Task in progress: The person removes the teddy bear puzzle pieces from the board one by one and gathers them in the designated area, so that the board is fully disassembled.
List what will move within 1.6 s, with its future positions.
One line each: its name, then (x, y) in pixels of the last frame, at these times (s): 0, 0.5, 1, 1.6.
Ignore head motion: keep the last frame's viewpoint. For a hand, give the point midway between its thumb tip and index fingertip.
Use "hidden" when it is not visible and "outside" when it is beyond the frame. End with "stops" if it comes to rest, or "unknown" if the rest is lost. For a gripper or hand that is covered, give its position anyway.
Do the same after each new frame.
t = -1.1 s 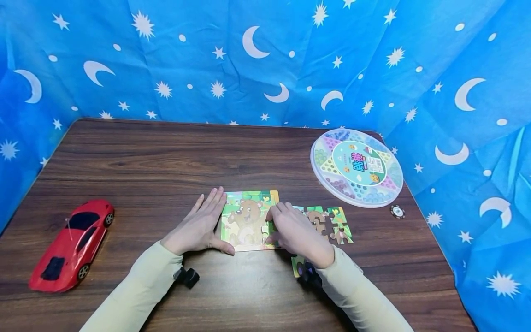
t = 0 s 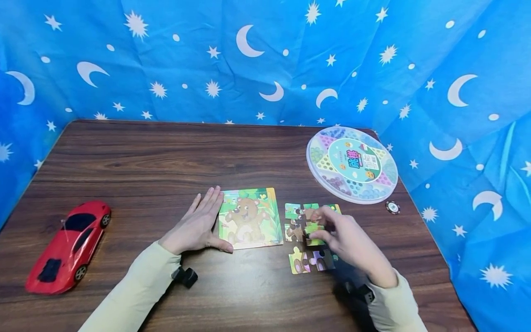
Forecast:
green corner puzzle piece: (314, 234) (349, 249) (357, 256) (351, 256)
right hand: (315, 229) (351, 241) (357, 247) (352, 247)

